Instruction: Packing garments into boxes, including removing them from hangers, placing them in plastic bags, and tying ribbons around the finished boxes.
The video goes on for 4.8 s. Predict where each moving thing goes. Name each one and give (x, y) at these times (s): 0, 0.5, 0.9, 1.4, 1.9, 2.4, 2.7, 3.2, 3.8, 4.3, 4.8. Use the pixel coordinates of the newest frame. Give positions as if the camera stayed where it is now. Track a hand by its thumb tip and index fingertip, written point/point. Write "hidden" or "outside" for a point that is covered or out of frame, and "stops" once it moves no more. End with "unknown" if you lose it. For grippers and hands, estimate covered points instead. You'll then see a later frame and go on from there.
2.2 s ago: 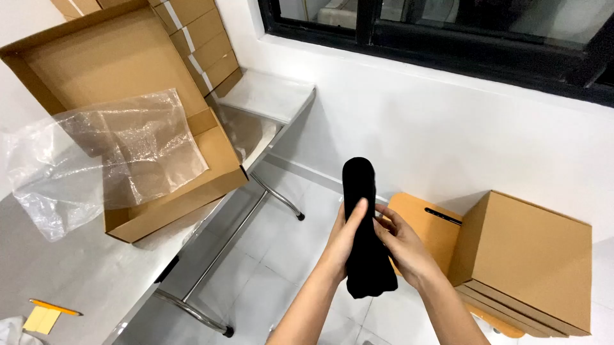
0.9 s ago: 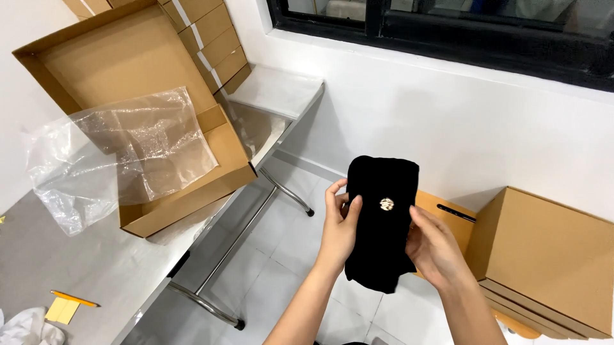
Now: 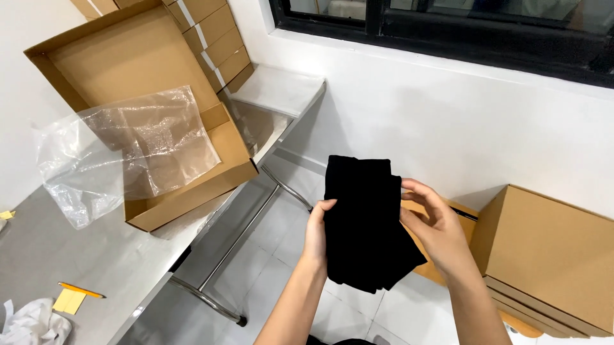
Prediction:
black shorts with gold buttons: (366, 222) (387, 240) (330, 199) (258, 240) outside outside outside outside outside outside outside
left hand: (336, 204)/(343, 211) (366, 225)/(357, 182) (268, 181)/(258, 188) (172, 287)/(164, 277) outside outside outside outside outside outside outside
right hand: (398, 213)/(403, 183) (389, 218)/(385, 212) (435, 152)/(426, 156) (318, 179)/(314, 173) (151, 288)/(146, 281) outside outside unknown

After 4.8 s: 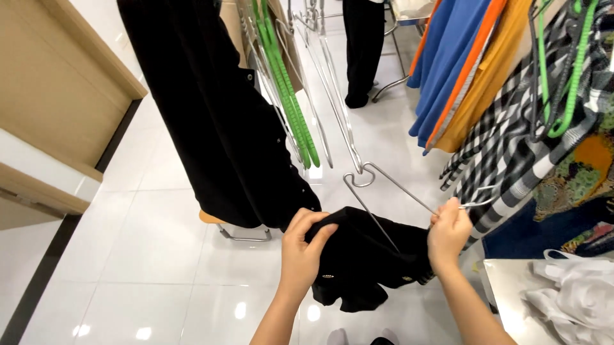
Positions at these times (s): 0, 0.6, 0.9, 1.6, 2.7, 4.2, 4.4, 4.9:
black shorts with gold buttons: (365, 257) (337, 241) (329, 239) (333, 254) (377, 257) (318, 232) stops
silver wire hanger with looped notches: (422, 216) (409, 208) (401, 206) (392, 201) (421, 230) (440, 53) (441, 58) (454, 55)
left hand: (332, 224)/(335, 224) (294, 208)/(295, 206) (267, 213)/(270, 210) (244, 220)/(250, 221) (304, 219)/(296, 223) (312, 199)/(317, 203) (308, 199)/(314, 205) (304, 200)/(309, 207)
right hand: (456, 200)/(440, 213) (449, 181)/(440, 210) (436, 183)/(427, 214) (408, 180)/(426, 208) (456, 218)/(436, 232) outside (449, 4)/(438, 8) (259, 74)/(251, 70)

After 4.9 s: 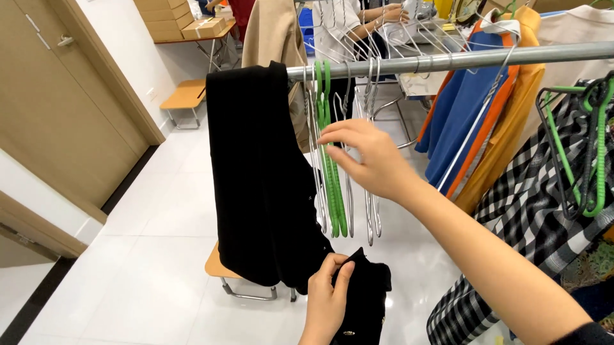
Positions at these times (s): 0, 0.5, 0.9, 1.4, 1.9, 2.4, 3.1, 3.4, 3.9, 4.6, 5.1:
black shorts with gold buttons: (365, 297) (338, 310) (323, 304) (318, 314) (323, 311) (367, 313) (466, 331) (487, 332) (475, 340) (432, 314) (426, 320)
silver wire hanger: (316, 163) (339, 159) (338, 155) (332, 153) (346, 146) (430, 201) outside outside (594, 279) (472, 289) (470, 296)
left hand: (349, 263)/(353, 270) (329, 273)/(333, 280) (308, 269)/(313, 277) (302, 277)/(308, 286) (309, 279)/(313, 285) (373, 273)/(374, 282) (467, 290)/(465, 288) (496, 289)/(495, 288) (496, 296)/(493, 287) (408, 265)/(399, 262) (368, 265)/(358, 271)
right hand: (328, 149)/(319, 144) (331, 139)/(331, 144) (334, 141)/(328, 131) (320, 134)/(321, 132) (332, 123)/(326, 124) (445, 174)/(424, 175) outside outside (574, 276)/(567, 303) (496, 283)/(486, 298) (489, 287)/(493, 317)

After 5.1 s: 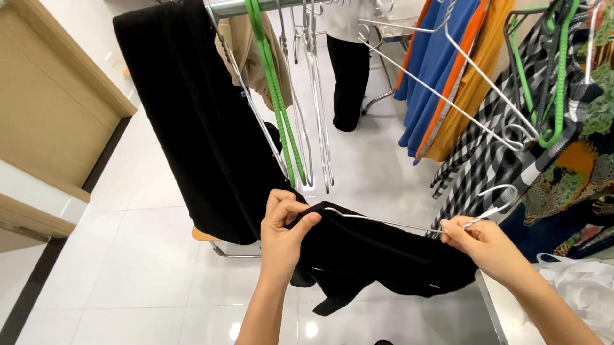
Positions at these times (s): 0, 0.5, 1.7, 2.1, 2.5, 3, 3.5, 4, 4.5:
black shorts with gold buttons: (374, 257) (367, 278) (387, 271) (405, 267) (451, 263) (472, 229) (527, 289) (586, 308) (562, 169)
silver wire hanger: (427, 232) (413, 249) (394, 258) (423, 247) (485, 241) (487, 168) outside outside outside
left hand: (319, 211)/(310, 218) (305, 237)/(305, 237) (332, 247)/(329, 239) (360, 225)/(358, 218) (440, 211)/(449, 192) (415, 180)/(420, 167) (475, 197)/(480, 192) (500, 183)/(497, 168) (481, 206)/(492, 208)
right hand: (444, 222)/(447, 249) (432, 242)/(422, 253) (391, 255)/(385, 257) (493, 312)/(477, 284) unknown

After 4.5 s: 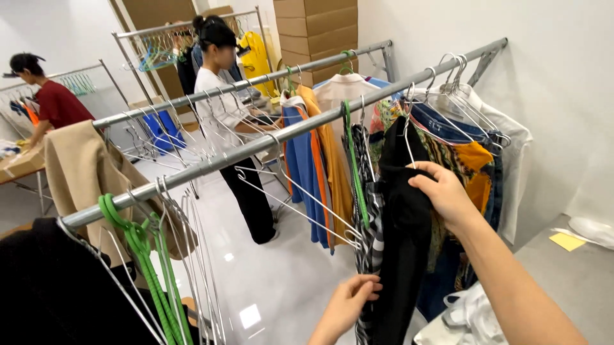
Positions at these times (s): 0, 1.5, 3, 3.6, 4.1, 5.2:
black shorts with gold buttons: (403, 230) (543, 318) stops
left hand: (370, 283)/(380, 280) outside outside outside outside outside
right hand: (410, 183)/(406, 169) outside unknown

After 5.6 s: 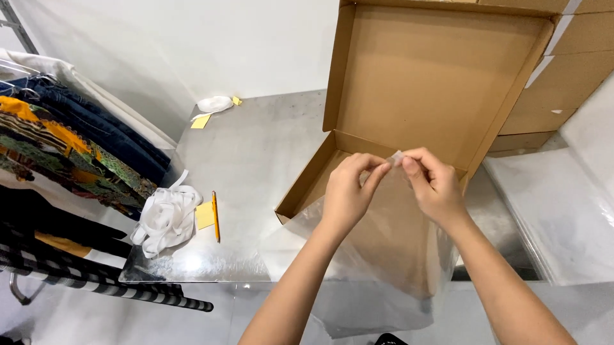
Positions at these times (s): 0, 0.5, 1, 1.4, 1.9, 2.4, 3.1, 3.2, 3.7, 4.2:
clear plastic bag: (374, 249) (353, 218) (339, 226) (335, 234) (327, 237) (341, 219) (322, 205) (311, 207) (310, 211) (311, 214)
left hand: (390, 167)/(387, 168) (294, 133)/(292, 135) (270, 230)/(259, 222) (272, 213)/(267, 214) (257, 206)/(259, 208) (231, 174)/(236, 188) (225, 172)/(241, 171) (224, 172)/(244, 172) (236, 170)/(251, 176) (232, 173)/(249, 185)
right hand: (407, 158)/(398, 164) (428, 189)/(424, 193) (406, 159)/(416, 142) (395, 253)/(396, 231) (397, 223)/(392, 212) (439, 162)/(438, 150) (386, 153)/(403, 118) (373, 161)/(386, 130) (365, 190)/(366, 186) (366, 201)/(364, 203)

